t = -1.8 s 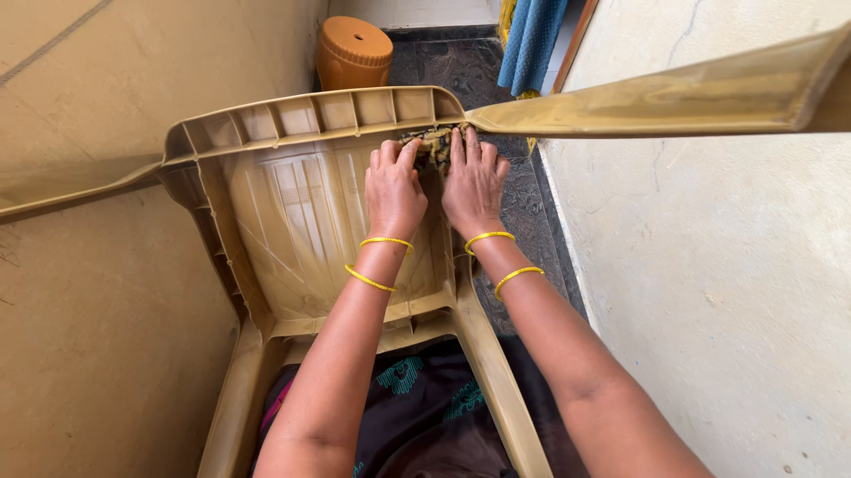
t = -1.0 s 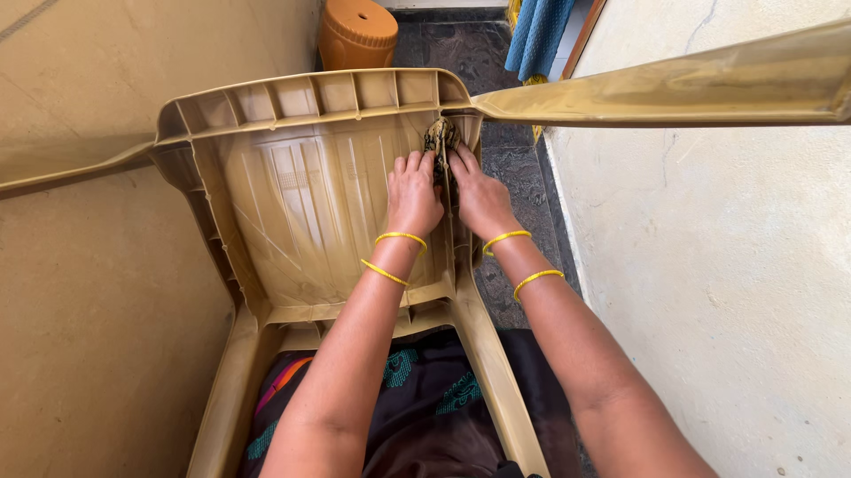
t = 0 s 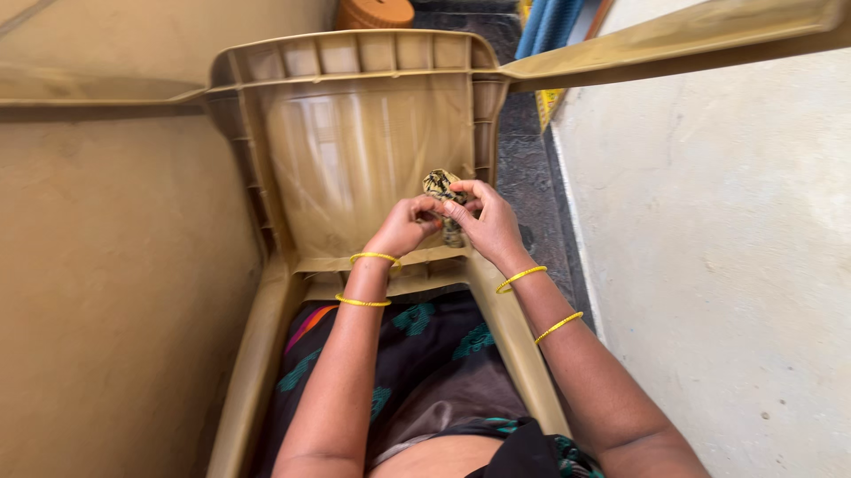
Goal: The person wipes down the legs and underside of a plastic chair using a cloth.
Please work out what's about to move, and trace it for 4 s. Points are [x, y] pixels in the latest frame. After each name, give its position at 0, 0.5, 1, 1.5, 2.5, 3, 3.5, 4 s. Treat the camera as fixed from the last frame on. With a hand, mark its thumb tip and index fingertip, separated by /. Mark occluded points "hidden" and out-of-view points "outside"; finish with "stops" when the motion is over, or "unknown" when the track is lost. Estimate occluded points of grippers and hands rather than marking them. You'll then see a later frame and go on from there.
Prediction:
yellow and black patterned cloth: [443, 194] [327, 170] [225, 132] [251, 141] [252, 125] [270, 181] [296, 203] [424, 116]
left hand: [438, 227]/[444, 213] [315, 207]/[310, 189] [277, 183]/[245, 157] [280, 199]/[263, 164] [280, 192]/[264, 171] [284, 242]/[278, 232] [264, 212]/[279, 205] [336, 207]/[323, 187]
right hand: [449, 206]/[452, 192] [356, 134]/[351, 115] [249, 147]/[221, 104] [265, 127]/[252, 91] [263, 156]/[247, 138] [276, 214]/[268, 197] [302, 199]/[301, 197] [401, 140]/[420, 109]

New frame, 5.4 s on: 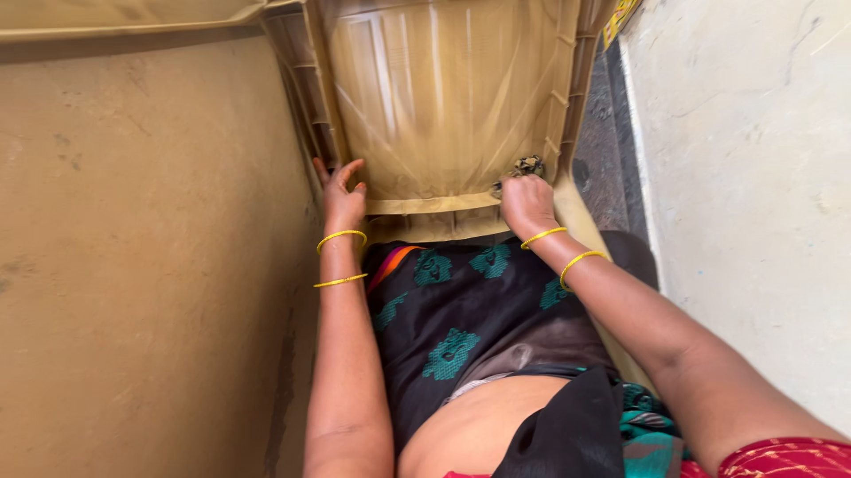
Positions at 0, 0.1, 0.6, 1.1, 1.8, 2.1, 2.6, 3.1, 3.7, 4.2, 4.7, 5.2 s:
yellow and black patterned cloth: [524, 170] [499, 178] [380, 195] [433, 116] outside outside [331, 34] outside outside outside [511, 68] [512, 137]
tan plastic chair: [445, 100] [444, 98] [456, 97] [456, 97] [456, 97] [461, 94] [463, 95] [464, 89] [463, 87] [461, 90] [501, 76] [501, 76]
left hand: [364, 187]/[363, 164] [361, 187]/[362, 163] [327, 193]/[324, 181] [427, 169]/[405, 148] outside outside outside outside outside outside [443, 28]/[488, 27] [411, 23]/outside
right hand: [513, 194]/[509, 194] [486, 198]/[485, 199] [374, 175]/[368, 173] [473, 101]/[456, 97] [440, 100]/[438, 55] [440, 141]/[436, 101] [448, 142]/[443, 110] [444, 143]/[438, 108] [443, 149]/[440, 117] [443, 154]/[445, 129] [549, 113]/[538, 90] [538, 122]/[527, 115]

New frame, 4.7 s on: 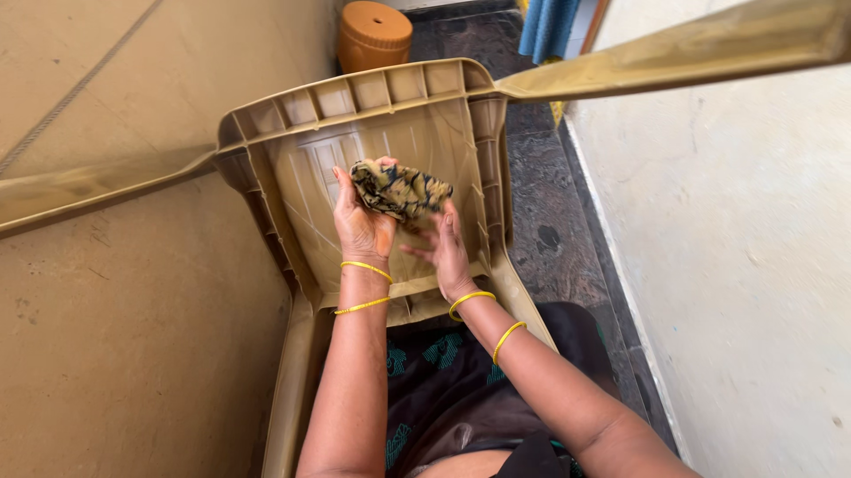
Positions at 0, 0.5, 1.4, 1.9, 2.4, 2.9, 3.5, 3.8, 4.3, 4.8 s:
yellow and black patterned cloth: [399, 191] [426, 237] [339, 117] [367, 126] [408, 86] [398, 107] [477, 92] [470, 98] [514, 91] [479, 89]
tan plastic chair: [372, 199] [372, 199] [349, 209] [345, 216] [347, 213] [358, 209] [357, 205] [353, 208] stops
left hand: [338, 171]/[373, 166] [335, 160]/[310, 131] [325, 203]/[307, 138] [323, 206]/[304, 139] [326, 207]/[303, 141] [336, 204]/[307, 139] [331, 205]/[305, 138] [332, 202]/[306, 141] [329, 205]/[304, 138] [325, 206]/[303, 139]
right hand: [448, 216]/[447, 195] [444, 223]/[437, 218] [363, 135]/[340, 131] [401, 125]/[385, 128] [430, 107]/[414, 101] [413, 113]/[397, 113] [470, 128]/[468, 84] [475, 124]/[476, 95] [479, 133]/[479, 130] [505, 108]/[484, 88]

